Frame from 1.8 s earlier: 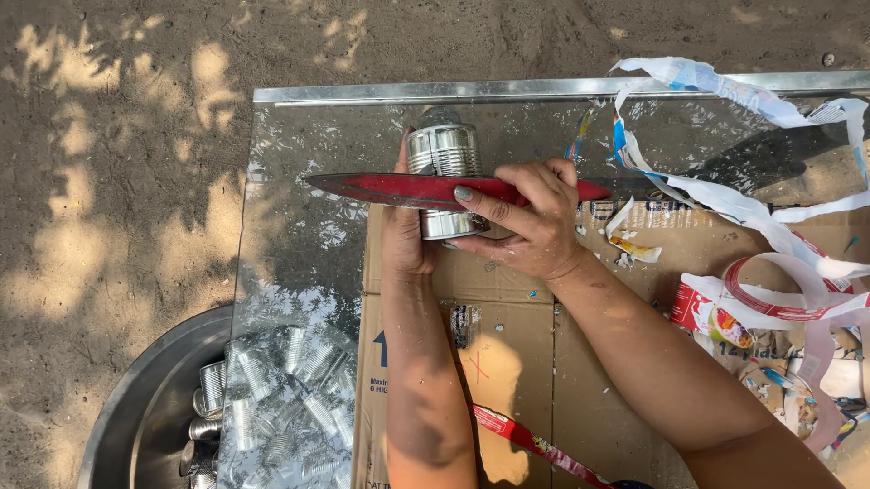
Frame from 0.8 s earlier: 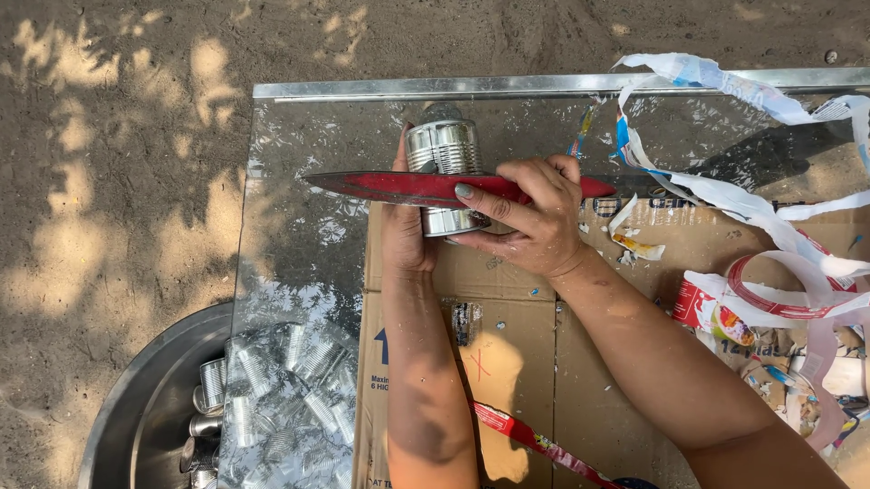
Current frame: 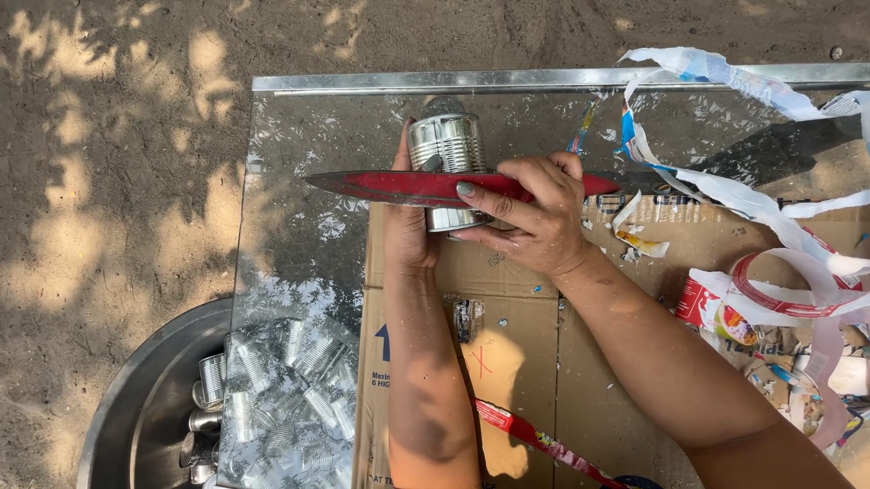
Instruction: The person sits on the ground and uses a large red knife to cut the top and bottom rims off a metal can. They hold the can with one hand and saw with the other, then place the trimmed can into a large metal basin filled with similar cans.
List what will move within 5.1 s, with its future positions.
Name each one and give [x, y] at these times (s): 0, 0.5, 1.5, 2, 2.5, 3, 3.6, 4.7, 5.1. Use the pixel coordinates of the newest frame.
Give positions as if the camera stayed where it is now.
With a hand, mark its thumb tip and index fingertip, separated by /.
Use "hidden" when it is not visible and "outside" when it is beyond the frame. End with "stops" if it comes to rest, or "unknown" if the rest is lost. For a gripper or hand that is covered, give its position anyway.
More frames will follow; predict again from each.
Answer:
large red knife: [459, 189] [462, 183] [463, 184] [463, 180] [462, 187] [463, 190] [464, 184] [539, 55] [551, 310]
ribbed silver tin can: [451, 173] [451, 172] [454, 173] [453, 172] [453, 176] [458, 178] [456, 176] [399, 158] [293, 195]
left hand: [435, 164]/[407, 123] [435, 167]/[407, 126] [442, 170]/[409, 125] [443, 168]/[408, 123] [448, 172]/[410, 125] [450, 169]/[413, 125] [438, 168]/[412, 130] [366, 166]/[377, 147] [246, 204]/[257, 182]
right hand: [452, 229]/[458, 190] [454, 228]/[460, 186] [454, 226]/[460, 187] [453, 227]/[458, 182] [452, 225]/[459, 189] [453, 232]/[459, 192] [455, 238]/[463, 187] [597, 188]/[563, 123] [590, 377]/[556, 322]

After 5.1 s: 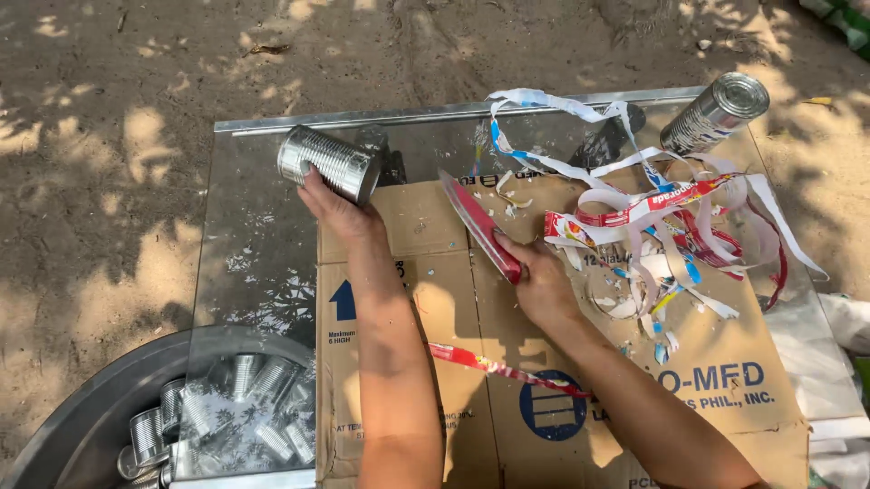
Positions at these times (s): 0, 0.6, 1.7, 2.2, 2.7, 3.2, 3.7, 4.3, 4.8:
large red knife: [492, 242] [530, 281] [544, 250] stops
ribbed silver tin can: [329, 166] [484, 312] [521, 319] [535, 318] [544, 329] [433, 369] outside [242, 452] hidden
left hand: [308, 159]/[301, 162] [475, 318]/[449, 273] [526, 314]/[492, 270] [510, 320]/[511, 283] [522, 327]/[521, 283] [383, 385]/[405, 367] outside outside [298, 402]/[263, 410]
right hand: [519, 269]/[495, 234] [572, 333]/[566, 284] [584, 381]/[555, 296] [589, 309]/[590, 267] [589, 345]/[589, 290] [466, 366]/[459, 373] outside/[207, 476] [331, 412]/[318, 406] [389, 416]/[368, 410]

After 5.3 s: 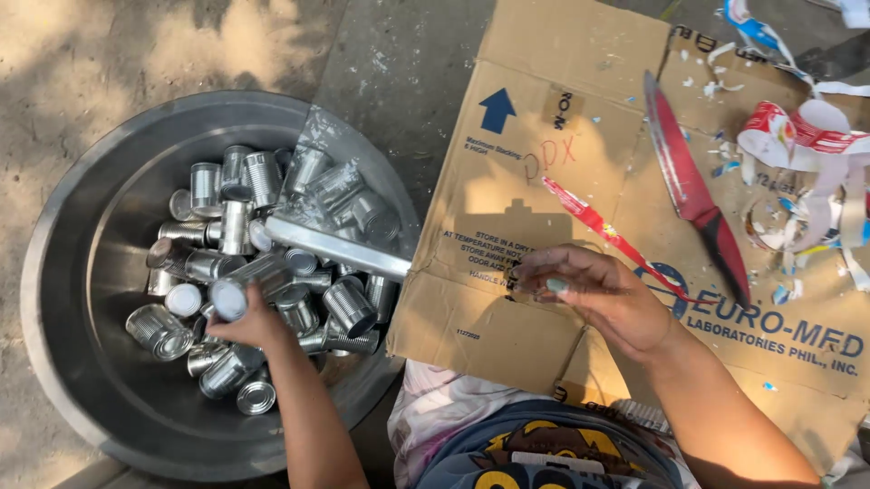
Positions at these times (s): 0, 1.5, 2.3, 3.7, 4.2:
large red knife: [693, 194] outside [612, 12] [610, 24] [613, 25]
ribbed silver tin can: [252, 284] [574, 56] [567, 81] [566, 89] [570, 80]
left hand: [248, 281]/[219, 305] [574, 23]/[566, 19] [555, 46]/[553, 43] [555, 52]/[557, 53] [559, 48]/[560, 48]
right hand: [560, 295]/[531, 263] [641, 29]/outside [625, 31]/[608, 24] [624, 39]/[605, 38] [624, 44]/[614, 33]

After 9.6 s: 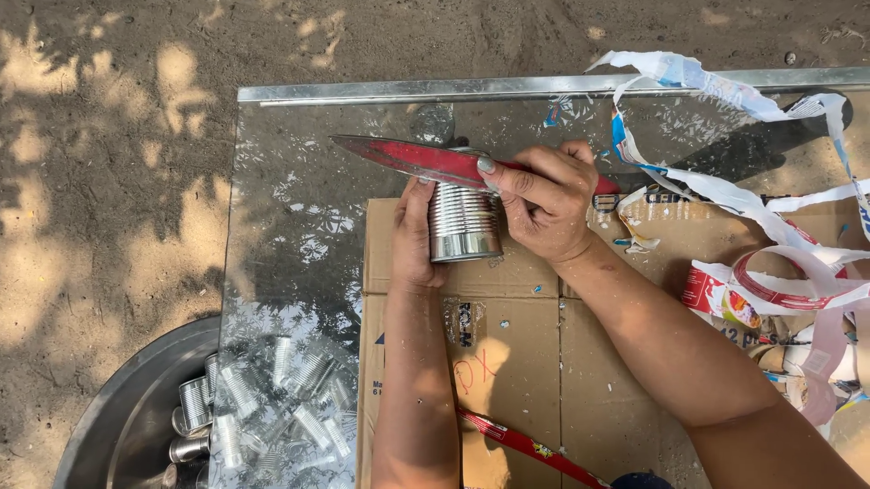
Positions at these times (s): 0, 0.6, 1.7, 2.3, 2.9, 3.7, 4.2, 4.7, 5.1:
left hand: [428, 178]/[441, 170] [428, 188]/[435, 168] [433, 184]/[436, 173] [425, 180]/[437, 170] [429, 180]/[435, 166] [424, 182]/[435, 175] [416, 177]/[435, 176] [408, 198]/[435, 185] [423, 198]/[437, 171]
right hand: [495, 176]/[475, 172] [505, 181]/[487, 169] [503, 174]/[483, 175] [504, 178]/[490, 168] [503, 178]/[484, 174] [507, 180]/[481, 181] [509, 179]/[483, 172] [514, 177]/[487, 164] [522, 173]/[490, 164]

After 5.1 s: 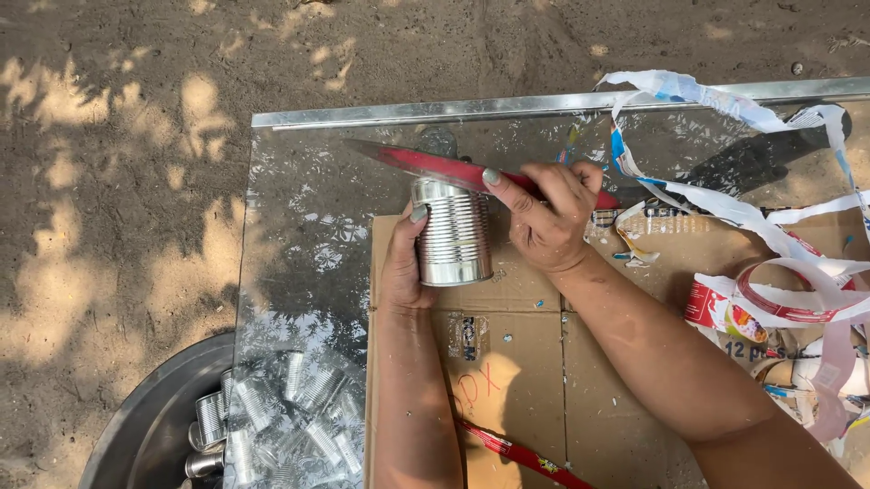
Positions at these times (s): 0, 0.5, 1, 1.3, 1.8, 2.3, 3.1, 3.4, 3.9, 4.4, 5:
large red knife: [478, 177] [471, 194] [468, 190] [468, 192] [483, 170] [469, 197] stops
ribbed silver tin can: [451, 230] [451, 220] [452, 219] [449, 218] [445, 217] [446, 206] [447, 213] [446, 212] [444, 210] [446, 209] [452, 210]
left hand: [421, 213]/[434, 186] [418, 210]/[426, 186] [421, 207]/[432, 185] [419, 203]/[432, 195] [407, 201]/[421, 198] [415, 205]/[426, 192] [415, 202]/[433, 199] [413, 202]/[429, 197] [418, 204]/[425, 199] stops
right hand: [512, 187]/[481, 180] [501, 200]/[475, 197] [495, 203]/[472, 192] [486, 198]/[468, 198] [502, 189]/[490, 174] [489, 201]/[473, 195] [483, 200]/[464, 201] [485, 205]/[465, 198] [486, 203]/[466, 199] [487, 202]/[464, 199] [488, 194]/[465, 199]

